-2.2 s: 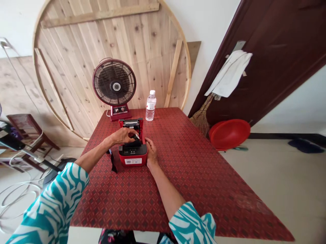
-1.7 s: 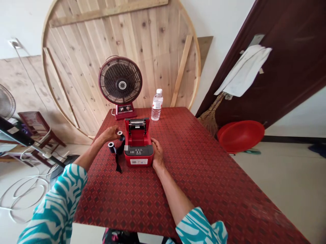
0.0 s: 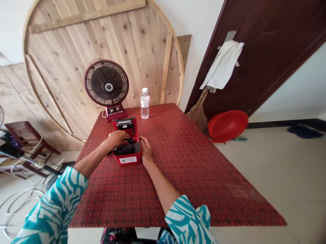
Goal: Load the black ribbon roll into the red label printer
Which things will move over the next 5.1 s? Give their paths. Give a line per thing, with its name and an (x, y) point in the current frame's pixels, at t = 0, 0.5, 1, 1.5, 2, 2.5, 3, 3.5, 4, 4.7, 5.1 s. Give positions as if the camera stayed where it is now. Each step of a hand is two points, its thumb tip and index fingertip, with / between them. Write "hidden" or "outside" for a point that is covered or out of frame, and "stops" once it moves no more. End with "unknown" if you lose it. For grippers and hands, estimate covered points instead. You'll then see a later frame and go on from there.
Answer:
left hand: (126, 143)/(130, 141) (127, 148)/(132, 147) (116, 147)/(120, 142) (108, 148)/(116, 143) (104, 145)/(104, 141) (116, 147)/(113, 148) (117, 149)/(113, 149) (117, 149)/(113, 147) (108, 138)/(104, 136) (128, 139)/(130, 139) (129, 141)/(131, 141)
right hand: (141, 140)/(138, 137) (140, 116)/(137, 113) (142, 139)/(136, 135) (146, 139)/(139, 135) (144, 141)/(142, 138) stops

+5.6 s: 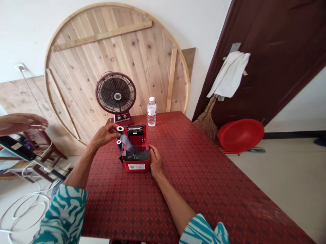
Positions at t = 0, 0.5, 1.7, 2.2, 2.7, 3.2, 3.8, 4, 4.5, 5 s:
black ribbon roll: (121, 132) (117, 151) stops
left hand: (121, 135)/(121, 131) (118, 153)/(117, 149) (108, 188)/(112, 186) (108, 188)/(111, 186) (108, 189)/(110, 186) (108, 188)/(111, 186) (130, 180)/(135, 170) (138, 171)/(141, 159) (138, 171)/(140, 159) (135, 174)/(138, 164)
right hand: (151, 149)/(148, 145) (151, 150)/(149, 146) (154, 149)/(152, 145) (154, 149)/(151, 145) (154, 150)/(151, 145) (154, 149)/(151, 145) (153, 150)/(150, 145) (152, 150)/(150, 146) (153, 149)/(151, 145) (154, 145)/(150, 139)

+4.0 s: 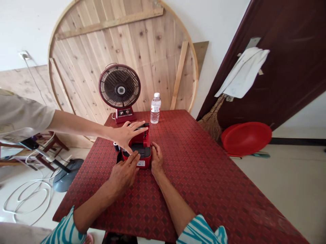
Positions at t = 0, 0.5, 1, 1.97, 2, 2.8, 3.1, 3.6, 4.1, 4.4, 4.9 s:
left hand: (137, 167)/(141, 155) (137, 167)/(140, 155) (134, 171)/(138, 160) (113, 162)/(121, 156) (113, 158)/(122, 151) (118, 152)/(127, 143) (124, 154)/(137, 149) (126, 160)/(136, 157) (123, 166)/(135, 158) (117, 160)/(123, 154) (119, 154)/(118, 153)
right hand: (153, 147)/(151, 143) (154, 146)/(152, 142) (156, 142)/(152, 136) (153, 146)/(149, 139) (152, 147)/(149, 139) (153, 147)/(149, 139) (155, 147)/(150, 140) (155, 149)/(150, 142) (152, 151)/(147, 144) (160, 147)/(156, 142) (156, 148)/(154, 143)

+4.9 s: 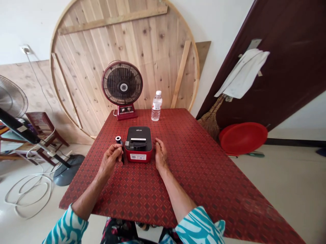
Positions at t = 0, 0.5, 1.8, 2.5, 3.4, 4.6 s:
black ribbon roll: hidden hidden (138, 141) (138, 139) (129, 123) (115, 128)
left hand: (122, 146)/(121, 146) (125, 141)/(124, 141) (129, 145)/(123, 147) (136, 138)/(139, 139) (127, 128)/(131, 120) (116, 131)/(117, 125)

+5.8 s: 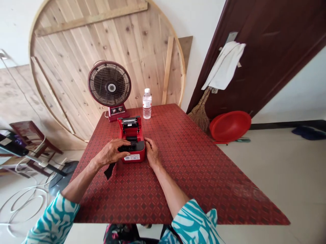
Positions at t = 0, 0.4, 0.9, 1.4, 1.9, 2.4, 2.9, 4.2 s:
left hand: (129, 154)/(131, 147) (129, 150)/(131, 151) (130, 156)/(131, 153) (127, 158)/(133, 152) (121, 139)/(117, 140) (122, 139)/(114, 143) (120, 145)/(110, 148) (121, 146)/(113, 147)
right hand: (146, 142)/(143, 139) (146, 142)/(143, 139) (140, 120)/(138, 116) (144, 142)/(138, 136) (143, 144)/(137, 139) (144, 144)/(138, 138) (150, 139)/(146, 134) (152, 139)/(149, 136)

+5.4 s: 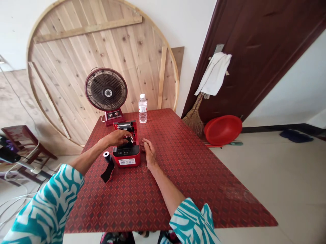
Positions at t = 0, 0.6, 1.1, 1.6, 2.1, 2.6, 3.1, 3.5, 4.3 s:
black ribbon roll: (129, 140) (108, 142) (107, 144) (107, 144) (107, 144) (107, 144) hidden hidden hidden
black ribbon roll: (107, 157) (107, 157) (107, 157) (107, 158) (105, 156) (98, 143) (120, 138) (124, 144) (125, 143)
left hand: (126, 142)/(131, 140) (108, 144)/(107, 140) (99, 146)/(99, 146) (106, 159)/(114, 153) (105, 159)/(110, 153) (99, 145)/(100, 138) (119, 138)/(121, 133) (123, 144)/(128, 138) (128, 143)/(131, 141)

